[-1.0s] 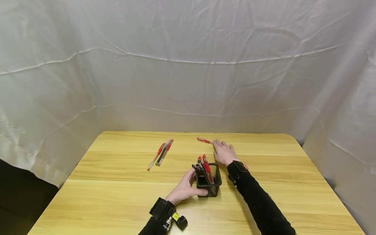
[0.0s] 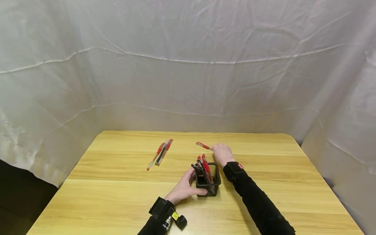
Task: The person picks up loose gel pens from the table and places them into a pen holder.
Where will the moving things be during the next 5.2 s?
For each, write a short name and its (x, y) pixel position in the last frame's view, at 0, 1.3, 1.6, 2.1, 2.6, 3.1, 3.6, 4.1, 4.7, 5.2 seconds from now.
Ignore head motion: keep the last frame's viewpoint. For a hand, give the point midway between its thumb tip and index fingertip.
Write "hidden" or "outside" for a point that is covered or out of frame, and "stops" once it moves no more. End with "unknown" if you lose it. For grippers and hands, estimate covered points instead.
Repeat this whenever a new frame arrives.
red gel pen: (209, 148) (217, 157) (219, 156) (224, 148) (234, 140) (236, 144) (229, 148) (222, 152) (214, 162) (213, 170)
right hand: (217, 152) (224, 166) (225, 166) (226, 155) (232, 147) (231, 148) (227, 151) (221, 155) (214, 163) (220, 162)

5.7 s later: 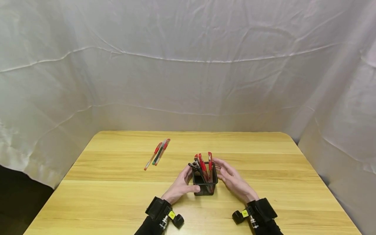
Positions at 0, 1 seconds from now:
left hand: (197, 173) (188, 161)
right hand: (218, 165) (213, 175)

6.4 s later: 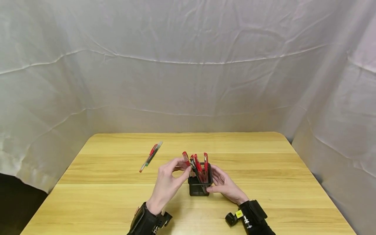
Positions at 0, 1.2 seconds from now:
red gel pen: (191, 166) (192, 176)
left hand: (191, 166) (167, 169)

